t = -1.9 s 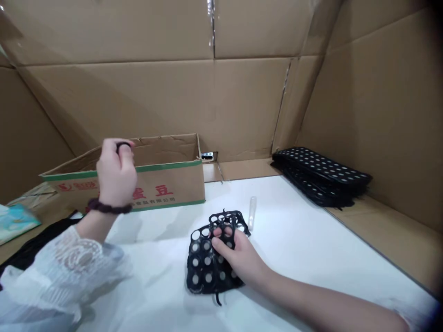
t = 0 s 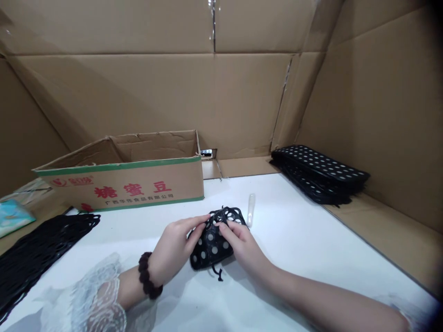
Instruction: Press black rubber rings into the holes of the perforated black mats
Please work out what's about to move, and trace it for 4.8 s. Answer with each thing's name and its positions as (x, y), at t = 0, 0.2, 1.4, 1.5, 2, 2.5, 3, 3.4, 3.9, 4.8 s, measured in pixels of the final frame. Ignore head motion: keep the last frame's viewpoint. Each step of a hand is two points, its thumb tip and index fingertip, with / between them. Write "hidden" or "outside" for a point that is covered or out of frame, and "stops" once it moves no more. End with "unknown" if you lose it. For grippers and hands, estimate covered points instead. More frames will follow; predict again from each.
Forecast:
black perforated rubber mat: (216, 239) (217, 242) (219, 242) (220, 243) (217, 241) (218, 238) (220, 237) (218, 230) stops
small black rubber ring: hidden hidden hidden hidden hidden hidden (199, 222) (139, 140) hidden hidden
left hand: (205, 226)/(214, 218) (207, 231)/(218, 221) (201, 236)/(212, 228) (201, 237)/(212, 226) (203, 223)/(210, 226) (202, 225)/(211, 215) (200, 217)/(206, 215) (145, 146)/(145, 136) (209, 238)/(218, 221) (209, 235)/(215, 227)
right hand: (219, 223)/(216, 236) (214, 230)/(213, 235) (211, 245)/(215, 244) (211, 244)/(214, 242) (213, 241)/(212, 237) (213, 235)/(214, 234) (213, 235)/(217, 233) (215, 235)/(217, 227) (214, 234)/(213, 221) (214, 231)/(220, 236)

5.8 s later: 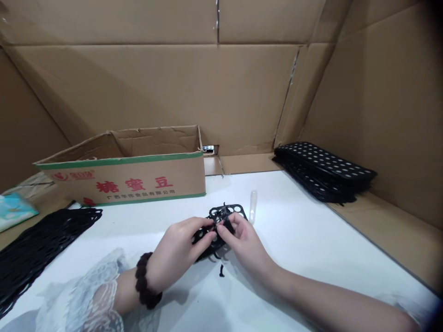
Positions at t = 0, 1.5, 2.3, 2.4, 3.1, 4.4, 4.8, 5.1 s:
black perforated rubber mat: (217, 230) (218, 231) (217, 225) (217, 224) (221, 221) (222, 223) (218, 222) (218, 221)
left hand: (212, 232)/(215, 225) (209, 235)/(212, 229) (137, 147)/(132, 142) (145, 153)/(142, 146) (173, 179)/(176, 181) (212, 228)/(212, 234) (133, 146)/(134, 141) (174, 180)/(175, 172)
right hand: (219, 223)/(225, 227) (216, 232)/(224, 226) (215, 223)/(218, 223) (215, 223)/(218, 223) (215, 225)/(219, 225) (213, 235)/(209, 248) (218, 223)/(219, 235) (219, 218)/(217, 227)

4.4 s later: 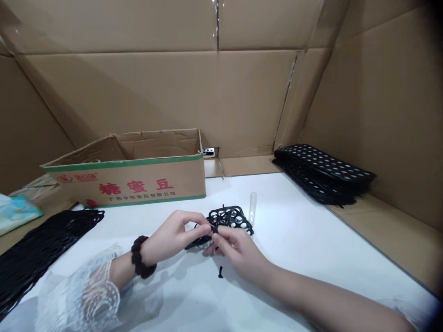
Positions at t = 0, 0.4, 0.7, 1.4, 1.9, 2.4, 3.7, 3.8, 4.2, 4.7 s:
black perforated rubber mat: (221, 224) (219, 223) (218, 222) (220, 223) (221, 223) (225, 223) (230, 221) (230, 221) (236, 221) (222, 230)
small black rubber ring: hidden hidden hidden (210, 229) (138, 140) hidden hidden hidden hidden hidden
left hand: (212, 229)/(212, 235) (136, 149)/(137, 145) (175, 182)/(176, 175) (210, 231)/(213, 229) (141, 145)/(144, 142) (214, 236)/(221, 222) (155, 156)/(154, 152) (183, 185)/(185, 179) (210, 220)/(210, 227) (158, 141)/(156, 130)
right hand: (213, 236)/(209, 249) (218, 224)/(219, 236) (219, 220)/(217, 228) (213, 229)/(216, 234) (216, 229)/(221, 234) (223, 216)/(229, 223) (222, 217)/(220, 227) (224, 216)/(220, 225) (221, 220)/(217, 228) (217, 232)/(218, 240)

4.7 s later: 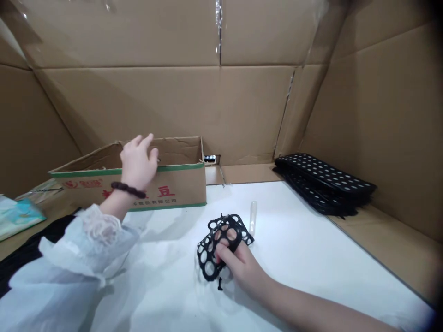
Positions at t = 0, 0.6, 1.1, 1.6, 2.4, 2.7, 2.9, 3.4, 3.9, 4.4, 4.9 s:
black perforated rubber mat: (221, 242) (189, 246) outside outside outside stops
black perforated rubber mat with rings: (327, 172) (327, 172) (327, 172) (327, 172) (317, 169) (318, 168) (319, 169) (304, 160) (223, 209) (242, 271) (234, 277)
left hand: (162, 151)/(160, 140) (185, 245)/(188, 236) (87, 215)/(89, 214) outside (204, 225)/(197, 233) (195, 223)/(190, 229) (193, 226)/(190, 229) (191, 226)/(191, 225) (199, 243)/(199, 221) (184, 254)/(183, 254) (170, 241)/(174, 247)
right hand: (217, 242)/(218, 250) (238, 212)/(234, 219) (157, 186)/(164, 195) (74, 221)/(89, 207) (339, 178)/(358, 181) (333, 173)/(363, 182) (333, 176)/(371, 176) (323, 147)/(316, 143) (261, 168)/(245, 163) (281, 220)/(270, 217) (242, 211)/(237, 212)

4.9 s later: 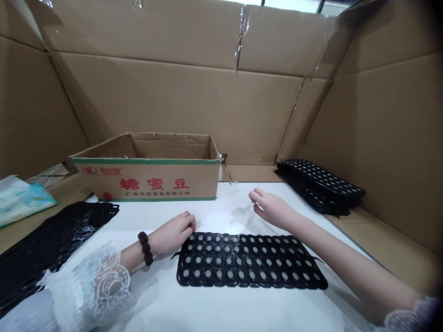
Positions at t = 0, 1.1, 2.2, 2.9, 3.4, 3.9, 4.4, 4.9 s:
black perforated rubber mat with rings: (249, 261) (248, 261) (254, 256) (248, 248) (249, 246) (249, 246) (250, 241) (250, 239)
translucent white stick tool: hidden (220, 237) (229, 231) (227, 229) (224, 230) (226, 224) (217, 228) (227, 230)
left hand: (191, 227)/(194, 233) (195, 237)/(190, 241) (202, 225)/(196, 233) (197, 216)/(190, 224) (201, 226)/(200, 232) (200, 226)/(205, 229) (200, 227)/(204, 229) (201, 220)/(204, 223)
right hand: (257, 205)/(252, 205) (210, 232)/(210, 248) (217, 224)/(222, 239) (216, 223)/(218, 237) (215, 225)/(217, 239) (218, 220)/(216, 236) (211, 219)/(214, 230) (216, 224)/(215, 240)

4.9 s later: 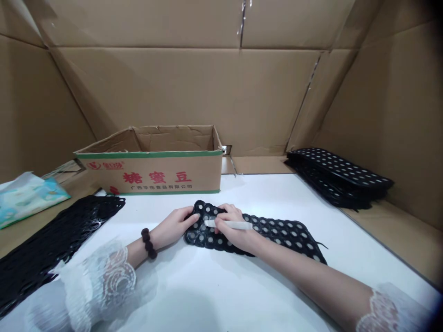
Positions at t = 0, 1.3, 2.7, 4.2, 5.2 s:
black perforated rubber mat with rings: (253, 234) (255, 232) (249, 232) (247, 236) (241, 238)
translucent white stick tool: (228, 224) (211, 227) (216, 224) (219, 210) (226, 211)
left hand: (200, 215)/(205, 217) (194, 223)/(193, 227) (194, 221)/(186, 230) (183, 226)/(196, 208) (185, 232)/(180, 235)
right hand: (217, 219)/(216, 234) (204, 218)/(206, 222) (204, 219)/(204, 235) (207, 207)/(209, 213) (223, 209)/(216, 205)

